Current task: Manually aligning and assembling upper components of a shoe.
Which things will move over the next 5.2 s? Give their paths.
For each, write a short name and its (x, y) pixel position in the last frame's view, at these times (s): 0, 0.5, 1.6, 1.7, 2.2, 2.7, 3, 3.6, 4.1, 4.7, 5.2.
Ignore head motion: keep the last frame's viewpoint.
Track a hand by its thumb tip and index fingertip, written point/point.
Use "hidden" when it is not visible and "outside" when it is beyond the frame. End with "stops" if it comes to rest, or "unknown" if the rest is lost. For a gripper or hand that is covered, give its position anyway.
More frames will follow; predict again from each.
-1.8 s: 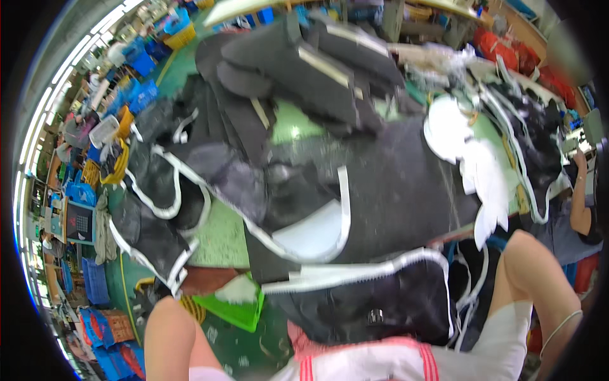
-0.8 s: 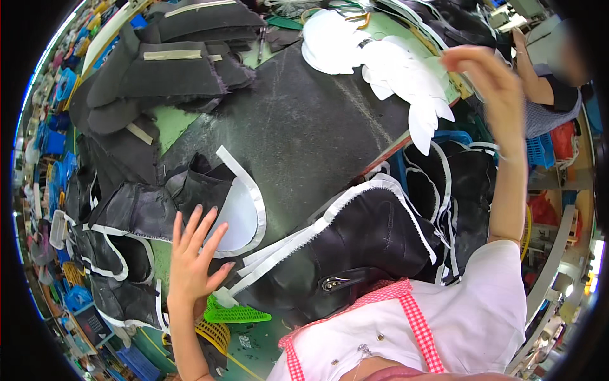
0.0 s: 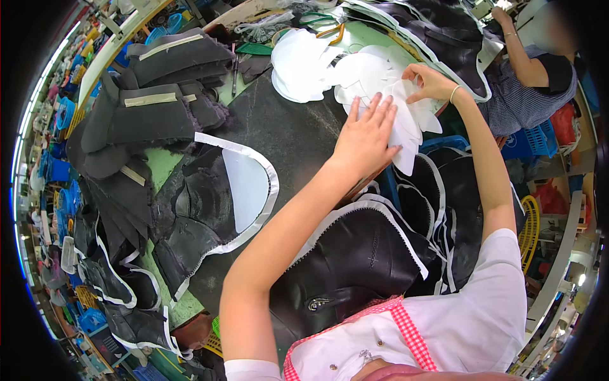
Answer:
black leather shoe upper with white trim: (202, 205) (202, 205) (202, 205) (202, 205) (242, 178) (262, 242) (215, 226) (183, 192) (243, 210) (257, 210) (257, 210)
white notched heel stiffener: (411, 100) (436, 64) (236, 231) (239, 232) (219, 234) hidden hidden hidden hidden hidden hidden
left hand: (397, 148)/(395, 110) (401, 134)/(397, 101) (215, 245)/(222, 254) (220, 244)/(224, 253) (232, 240)/(212, 221) (227, 268)/(226, 262) (155, 227)/(151, 204) (138, 233)/(131, 219) (207, 222)/(195, 214) (146, 138)/(145, 112) unknown
right hand: (410, 101)/(408, 82) (450, 41)/(436, 35) (246, 205)/(264, 200) (250, 207)/(267, 202) (242, 231)/(225, 220) (267, 238)/(239, 243) (222, 230)/(191, 212) (136, 196)/(136, 183) (225, 203)/(216, 189) (218, 95)/(207, 81) (230, 68)/(219, 34)

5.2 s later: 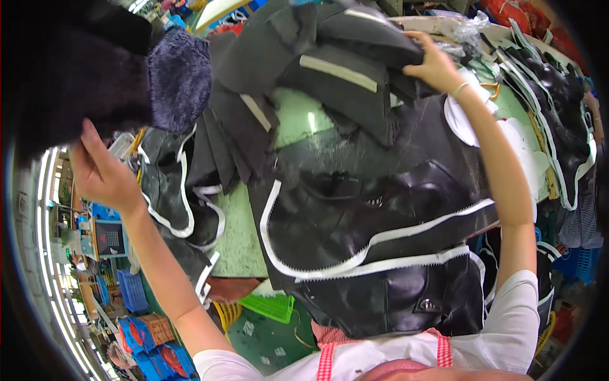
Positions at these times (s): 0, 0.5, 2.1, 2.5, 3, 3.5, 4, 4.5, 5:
black leather shoe upper with white trim: (366, 211) (356, 223) (391, 204) (401, 218) (375, 271) (388, 259) (393, 255) (387, 250) (380, 267)
dark fur-backed lining piece: (109, 81) (301, 144) (295, 167) (298, 192) (284, 220) (302, 256) (319, 266) (312, 269) (347, 278)
left hand: (89, 124)/(96, 119) (297, 149)/(292, 135) (252, 148)/(230, 135) (257, 150)/(246, 153) (309, 187)/(310, 183) (306, 203)/(304, 182) (316, 223)/(327, 204) (316, 234)/(322, 216) (307, 260)/(305, 251)
right hand: (405, 72)/(405, 34) (325, 198)/(322, 188) (345, 266)/(343, 260) (406, 266)/(403, 255) (335, 207)/(339, 190) (357, 237)/(369, 222) (361, 222)/(368, 205) (357, 223)/(371, 210) (377, 255)/(410, 234)

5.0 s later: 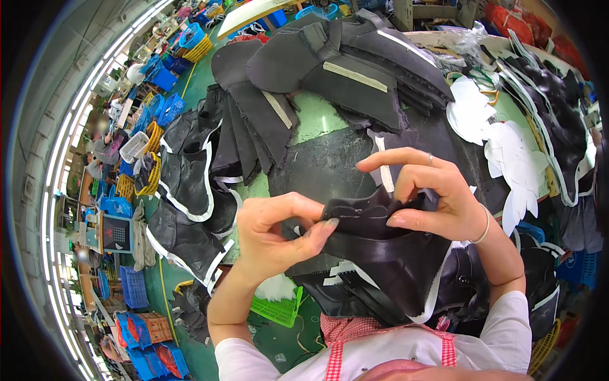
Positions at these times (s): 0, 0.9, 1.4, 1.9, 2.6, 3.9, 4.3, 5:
black leather shoe upper with white trim: (390, 252) (381, 272) (386, 278) (386, 283) (393, 274) (406, 261) (410, 247) (391, 257)
dark fur-backed lining piece: (371, 198) (384, 219) (364, 224) (375, 235) (353, 210) (359, 197) (365, 192) (348, 192)
left hand: (328, 224)/(327, 214) (329, 242)/(327, 226) (334, 259)/(333, 230) (347, 270)/(353, 246) (360, 271)/(340, 255) (375, 250)/(371, 236) (366, 242)/(365, 229) (350, 241)/(356, 229)
right hand: (390, 218)/(417, 200) (413, 250)/(432, 230) (410, 259)/(429, 237) (427, 258)/(446, 232) (415, 249)/(434, 232) (424, 226)/(421, 211) (456, 171)/(442, 182) (423, 209)/(418, 200)

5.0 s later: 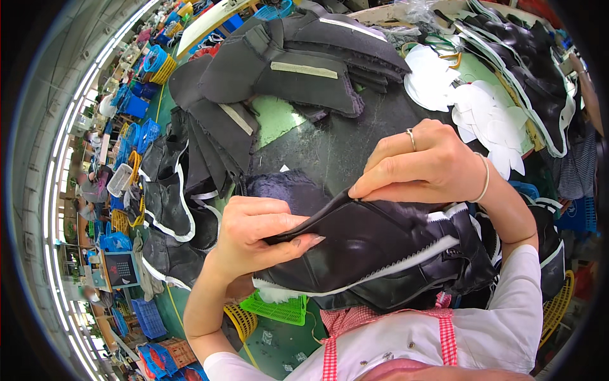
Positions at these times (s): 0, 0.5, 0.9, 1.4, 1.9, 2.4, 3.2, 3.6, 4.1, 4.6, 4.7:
black leather shoe upper with white trim: (352, 248) (340, 262) (333, 258) (340, 248) (266, 85) (299, 209) (294, 206) (300, 198) (301, 194) (296, 195) (296, 195)
dark fur-backed lining piece: (295, 190) (300, 195) (291, 196) (292, 188) (243, 12) (277, 198) (284, 197) (295, 188) (300, 180) (294, 179) (294, 179)
left hand: (312, 237)/(313, 225) (314, 245)/(313, 234) (307, 243)/(306, 230) (306, 239)/(305, 226) (226, 118)/(225, 131) (267, 180)/(266, 187) (320, 214)/(319, 187) (298, 162)/(284, 145) (292, 155)/(277, 137) (344, 227)/(345, 187) (337, 230)/(341, 192)
right hand: (376, 193)/(366, 185) (369, 200)/(371, 191) (369, 211)/(363, 203) (357, 160)/(357, 158) (321, 179)/(318, 96) (329, 180)/(315, 173) (344, 178)/(316, 164) (353, 172)/(342, 152) (345, 145)/(352, 132) (347, 152)/(344, 132) (331, 183)/(317, 158)

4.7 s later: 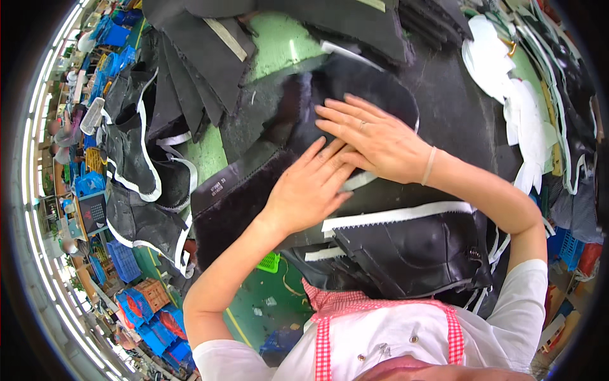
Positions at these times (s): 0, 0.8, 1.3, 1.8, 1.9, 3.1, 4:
black leather shoe upper with white trim: (300, 157) (306, 128) (445, 241) (389, 276) (381, 281) (417, 203) (456, 369)
dark fur-backed lining piece: (300, 133) (318, 105) hidden hidden hidden hidden hidden
stack of black shoe uppers: (400, 252) (400, 252) (400, 252) (376, 300) (372, 301) (402, 235) (449, 371)
left hand: (342, 198)/(357, 154) (278, 168)/(286, 124) (491, 201)/(475, 181) (419, 255)/(410, 231) (401, 261)/(391, 229) (363, 187)/(362, 194) unknown
right hand: (348, 140)/(337, 104) (397, 124)/(396, 104) (528, 193)/(528, 177) (419, 266)/(426, 219) (409, 270)/(420, 222) (425, 262)/(414, 243) (481, 378)/(489, 356)

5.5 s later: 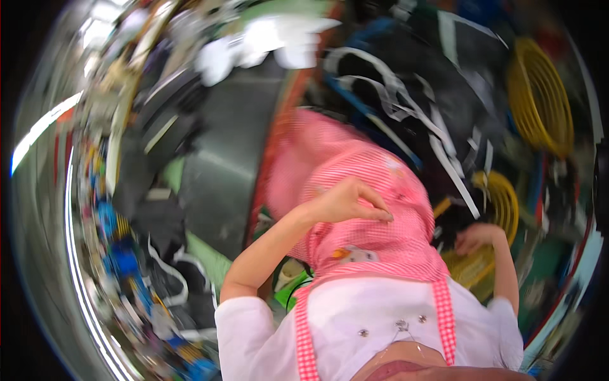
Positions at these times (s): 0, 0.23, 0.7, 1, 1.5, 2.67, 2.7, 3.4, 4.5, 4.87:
black leather shoe upper with white trim: hidden hidden (165, 273) (165, 273) (165, 273) (199, 209) (201, 206) (219, 199) stops
white half-moon toe stiffener: hidden hidden (211, 67) (222, 63) outside (225, 103) (221, 99) (241, 195) (246, 172) (246, 172)
white notched heel stiffener: hidden hidden hidden hidden hidden hidden hidden hidden (307, 59) (325, 17)
left hand: (390, 217)/(395, 215) (294, 203)/(303, 201) (238, 164)/(248, 160) (250, 104)/(250, 100) (274, 74)/(250, 68) (246, 195)/(228, 183) (252, 196)/(232, 182) (230, 213)/(235, 219) (284, 65)/(278, 44) (296, 63)/(289, 43)
right hand: (465, 257)/(460, 255) (422, 217)/(434, 220) (250, 77)/(258, 74) (236, 68)/(238, 59) outside (221, 82)/(208, 91) (215, 81)/(204, 87) (238, 176)/(244, 166) (324, 72)/(287, 47) outside/(330, 4)

